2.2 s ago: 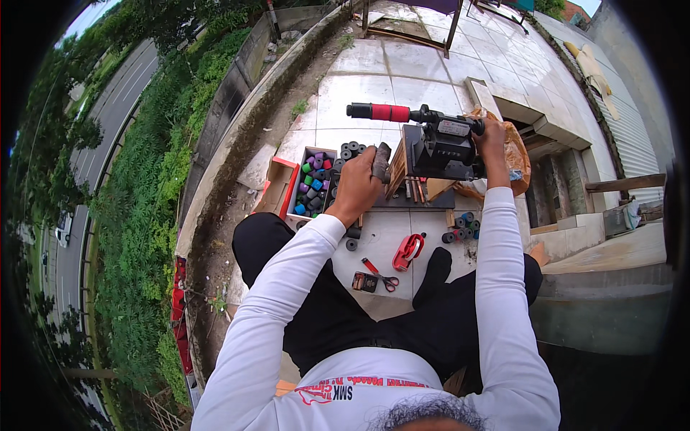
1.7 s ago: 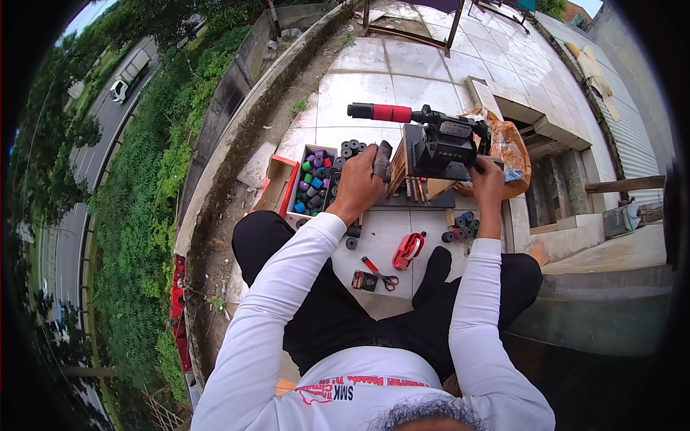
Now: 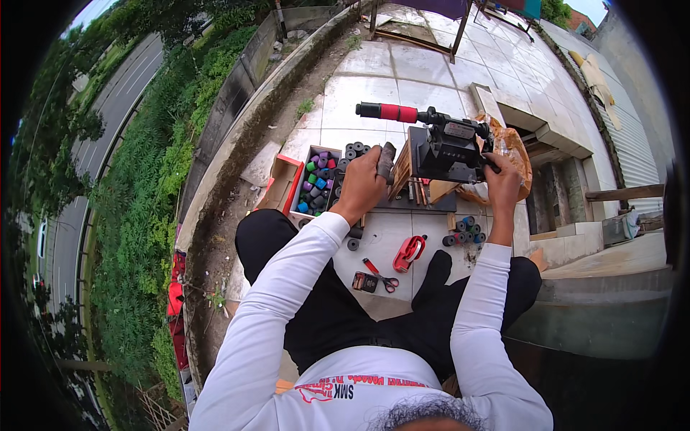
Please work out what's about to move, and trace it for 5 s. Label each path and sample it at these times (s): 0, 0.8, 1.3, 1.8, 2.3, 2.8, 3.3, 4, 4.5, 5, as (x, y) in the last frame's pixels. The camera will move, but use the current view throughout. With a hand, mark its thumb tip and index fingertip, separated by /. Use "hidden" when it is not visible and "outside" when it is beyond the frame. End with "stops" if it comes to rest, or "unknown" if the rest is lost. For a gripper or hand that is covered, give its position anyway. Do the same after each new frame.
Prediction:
right hand: (487, 165)/(487, 153) (469, 146)/(473, 143) (481, 169)/(482, 157) (487, 130)/(487, 120) (471, 139)/(474, 136) (477, 170)/(478, 160) (490, 137)/(491, 126) (469, 158)/(471, 151) (490, 155)/(490, 143) (480, 125)/(479, 115)

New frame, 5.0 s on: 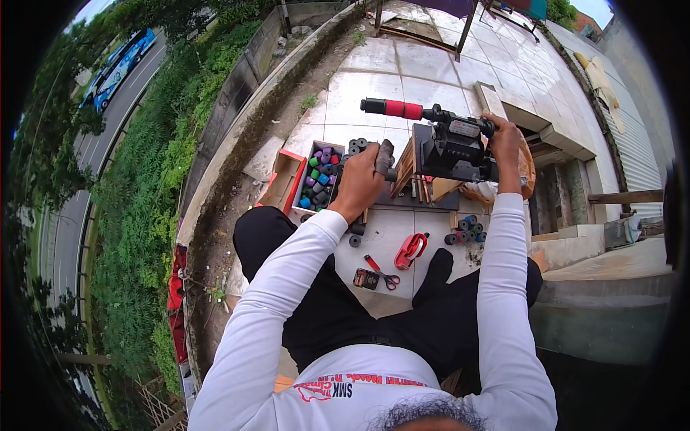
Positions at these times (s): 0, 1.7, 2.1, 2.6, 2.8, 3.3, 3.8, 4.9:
right hand: (486, 125)/(485, 115) (487, 125)/(486, 117) (474, 163)/(476, 156) (495, 152)/(497, 138) (494, 133)/(495, 121) (475, 136)/(479, 133) (483, 169)/(484, 158) (487, 128)/(484, 115)

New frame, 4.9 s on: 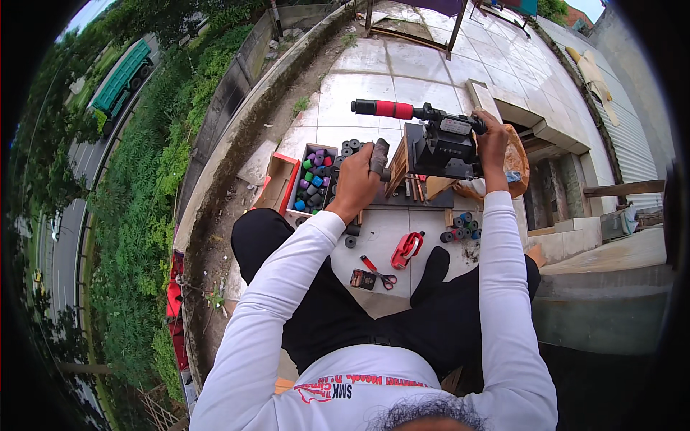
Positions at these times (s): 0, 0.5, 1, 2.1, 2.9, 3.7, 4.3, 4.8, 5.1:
right hand: (478, 124)/(475, 112) (468, 162)/(469, 150) (479, 163)/(481, 149) (465, 157)/(468, 145) (482, 125)/(484, 111) (480, 163)/(482, 150) (469, 129)/(468, 117) (472, 167)/(474, 155) (487, 150)/(489, 134)

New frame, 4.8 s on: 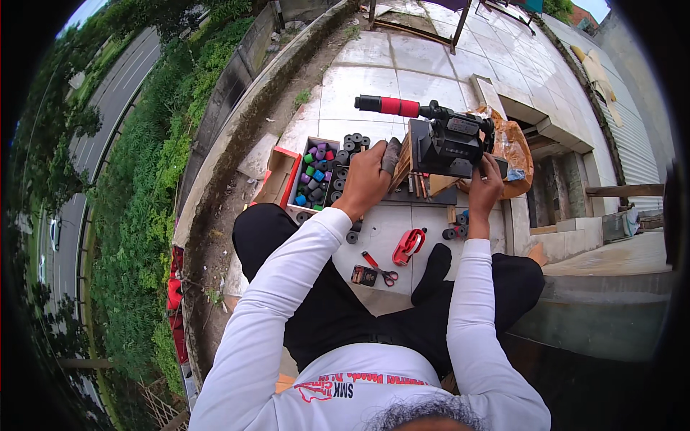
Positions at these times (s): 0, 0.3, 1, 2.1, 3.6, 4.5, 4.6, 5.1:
right hand: (476, 165)/(479, 152) (492, 148)/(494, 132) (468, 141)/(469, 128) (478, 123)/(478, 109) (474, 133)/(473, 120) (487, 123)/(488, 109) (484, 119)/(484, 107) (469, 154)/(472, 144)

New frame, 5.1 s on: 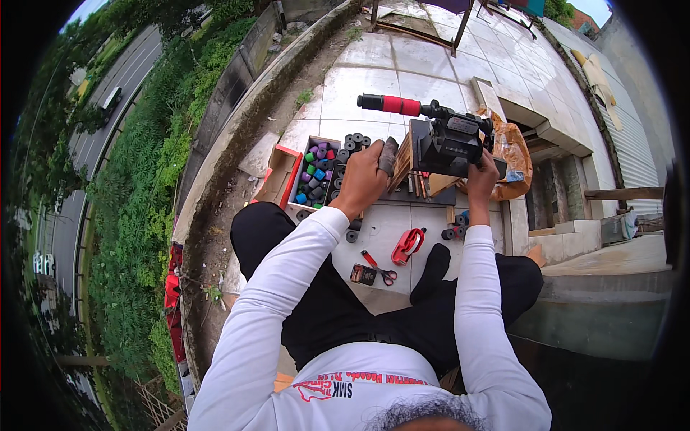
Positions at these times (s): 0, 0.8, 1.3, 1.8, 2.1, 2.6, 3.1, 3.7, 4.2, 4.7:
right hand: (470, 155)/(473, 145) (485, 123)/(485, 108) (472, 158)/(475, 148) (495, 134)/(496, 119) (483, 122)/(482, 110) (473, 160)/(475, 150) (492, 129)/(492, 115) (472, 133)/(474, 126) (480, 164)/(481, 153) (494, 135)/(495, 120)

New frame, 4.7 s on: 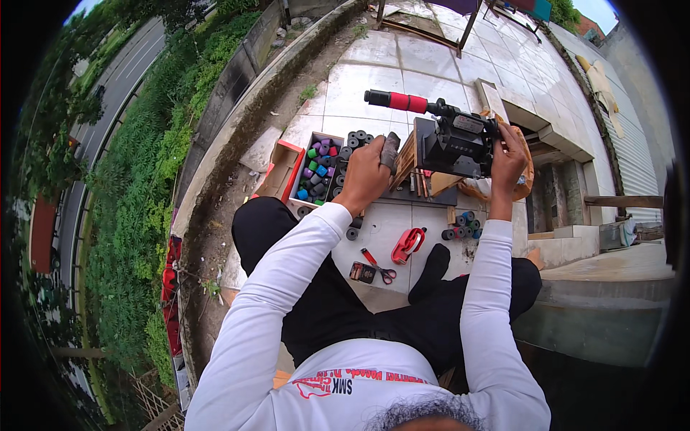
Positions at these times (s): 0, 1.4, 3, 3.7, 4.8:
right hand: (498, 137)/(499, 123) (498, 141)/(500, 126) (499, 141)/(500, 126) (473, 141)/(476, 131) (481, 124)/(483, 115)

